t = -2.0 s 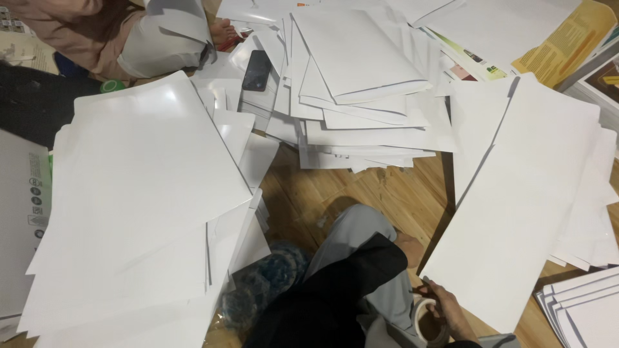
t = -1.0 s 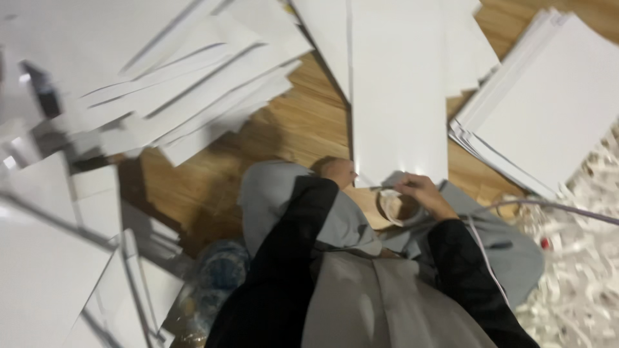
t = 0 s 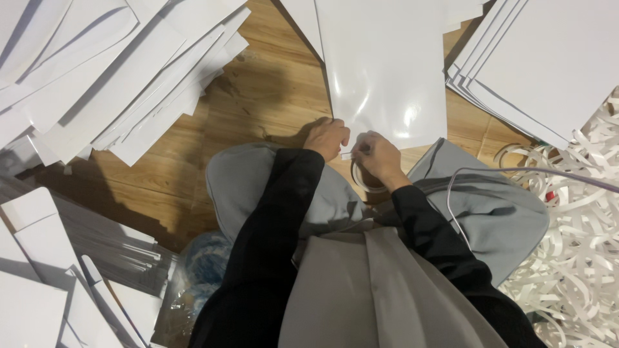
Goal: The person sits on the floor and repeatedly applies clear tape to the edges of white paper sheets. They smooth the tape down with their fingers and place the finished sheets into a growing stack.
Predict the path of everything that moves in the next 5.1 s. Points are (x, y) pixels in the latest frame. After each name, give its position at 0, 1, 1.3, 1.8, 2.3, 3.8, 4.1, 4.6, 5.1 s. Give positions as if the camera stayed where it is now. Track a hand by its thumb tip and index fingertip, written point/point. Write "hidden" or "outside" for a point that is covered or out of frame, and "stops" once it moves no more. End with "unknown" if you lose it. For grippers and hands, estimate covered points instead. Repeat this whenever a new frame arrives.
glossy white folded paper sheet: (383, 53) (382, 33) (382, 32) (379, 28) (381, 27) (377, 24) (377, 19) (373, 37) (352, 61)
roll of tape: (370, 174) (369, 174) (370, 173) (451, 154) (469, 158) (469, 156) (466, 155) (459, 157) (420, 175)
left hand: (339, 148)/(342, 146) (345, 152)/(345, 146) (340, 146)/(343, 135) (340, 141)/(341, 135) (339, 143)/(341, 137) (338, 142)/(341, 138) (339, 143)/(341, 139) (337, 132)/(338, 134) (338, 137)/(332, 126)
right hand: (352, 153)/(355, 150) (351, 152)/(355, 150) (351, 153)/(354, 146) (427, 147)/(434, 140) (448, 139)/(451, 138) (454, 133)/(458, 132) (455, 133)/(456, 132) (451, 134)/(457, 124) (409, 157)/(413, 156)

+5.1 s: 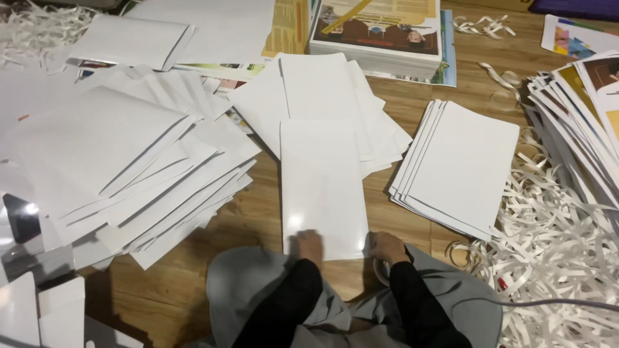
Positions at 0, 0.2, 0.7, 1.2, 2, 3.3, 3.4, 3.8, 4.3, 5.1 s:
glossy white folded paper sheet: (322, 189) (324, 189) (323, 189) (321, 190) (322, 187) (326, 194) (332, 195) (313, 109) (299, 104) (299, 104)
roll of tape: (385, 270) (387, 271) (386, 270) (383, 274) (384, 274) (386, 291) (388, 283) (391, 273) (387, 270) (461, 244)
left hand: (317, 243)/(312, 235) (360, 281)/(359, 249) (326, 279)/(304, 263) (360, 277)/(357, 260) (362, 266)/(361, 262) (307, 235)/(291, 230) (314, 232)/(303, 219) (306, 149)/(280, 142) (319, 59)/(303, 45) (324, 287)/(325, 254)
right hand: (373, 255)/(376, 254) (372, 254)/(380, 256) (372, 254)/(379, 253) (371, 254)/(377, 254) (373, 252)/(372, 245) (372, 247)/(383, 242) (383, 239)/(394, 237) (406, 232)/(410, 234) (400, 229)/(400, 228) (469, 220)/(491, 225)

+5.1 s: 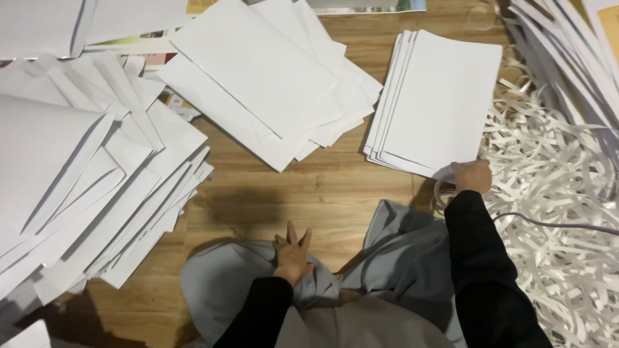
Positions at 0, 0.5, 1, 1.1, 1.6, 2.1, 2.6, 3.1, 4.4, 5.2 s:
glossy white folded paper sheet: (442, 102) (454, 71) (336, 74) (323, 74) (311, 151) (309, 149) (304, 151) (303, 152) (304, 152) (300, 165)
roll of tape: (448, 191) (464, 180) (417, 206) (402, 215) (419, 201) (424, 185) stops
left hand: (312, 264)/(308, 230) (306, 254)/(310, 224) (314, 211)/(293, 196) (296, 198)/(287, 186) (267, 189)/(261, 181) (324, 211)/(324, 188) (318, 228)/(317, 204) (317, 231)/(316, 193) (341, 231)/(335, 214) (296, 237)/(292, 230)
right hand: (455, 164)/(478, 165) (491, 146)/(491, 145) (431, 170)/(432, 164) (411, 179)/(412, 173) (434, 176)/(431, 179) (439, 168)/(452, 168) (332, 221)/(338, 218) (338, 188)/(344, 185) (326, 256)/(331, 256) (323, 251)/(329, 253)

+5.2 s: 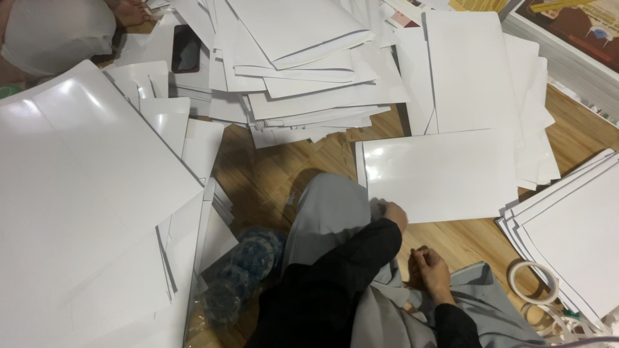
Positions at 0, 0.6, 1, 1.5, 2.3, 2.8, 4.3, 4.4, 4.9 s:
glossy white folded paper sheet: (437, 177) (441, 176) (437, 178) (439, 170) (436, 176) (421, 174) stops
left hand: (392, 225)/(390, 217) (385, 212)/(399, 192) (391, 206)/(387, 194) (381, 212)/(399, 192) (388, 213)/(401, 192) (372, 191)/(380, 181) (375, 196)/(372, 186) stops
right hand: (415, 253)/(416, 258) (407, 236)/(416, 216) (433, 229)/(450, 217) (464, 219)/(479, 212) (469, 207)/(503, 208) (423, 218)/(448, 211) (385, 232)/(393, 208) (384, 234)/(394, 210) (412, 241)/(428, 221)

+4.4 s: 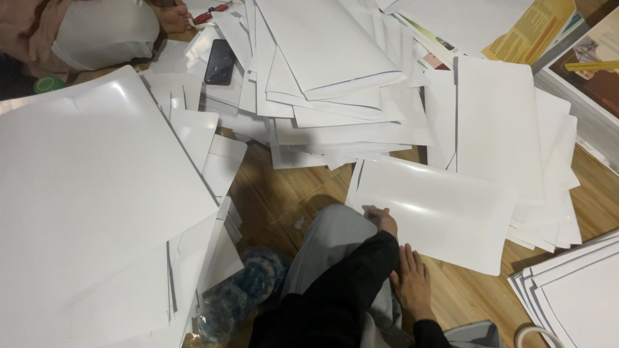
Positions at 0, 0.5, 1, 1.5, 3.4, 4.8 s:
glossy white folded paper sheet: (431, 214) (431, 213) (435, 214) (442, 219) (470, 215) (464, 223)
roll of tape: (538, 338) (538, 338) (538, 338) (538, 338) (548, 345) (436, 309)
left hand: (386, 231)/(383, 219) (385, 228)/(382, 217) (399, 176)/(419, 151) (407, 167)/(414, 158) (412, 269)/(426, 267) (423, 291)/(431, 284)
right hand: (391, 270)/(404, 247) (419, 282)/(437, 264) (420, 281)/(439, 263) (420, 279)/(439, 263) outside (436, 301)/(437, 298)

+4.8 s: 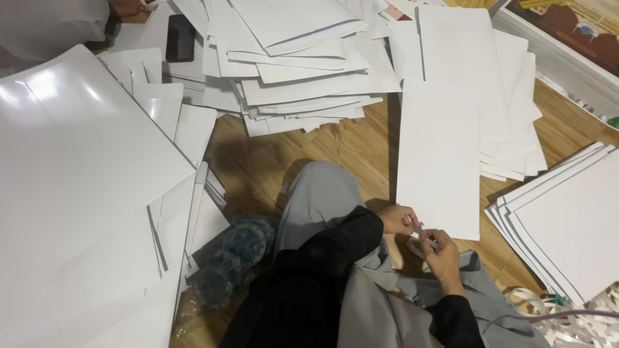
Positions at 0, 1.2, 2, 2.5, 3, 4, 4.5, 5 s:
glossy white folded paper sheet: (439, 159) (446, 144) (446, 148) (445, 151) (444, 154) (450, 146) stops
roll of tape: (423, 246) (427, 248) (415, 245) (414, 244) (415, 245) (486, 249) (491, 255) (488, 256)
left hand: (409, 232)/(416, 225) (394, 212)/(398, 212) (393, 216)/(398, 212) (395, 217)/(399, 210) stops
right hand: (421, 236)/(422, 234) (417, 226)/(419, 224) (406, 220)/(409, 218) (405, 219)/(408, 218) (405, 220)/(409, 219) (471, 226)/(475, 228) (479, 232)/(482, 234) (482, 232)/(484, 234)

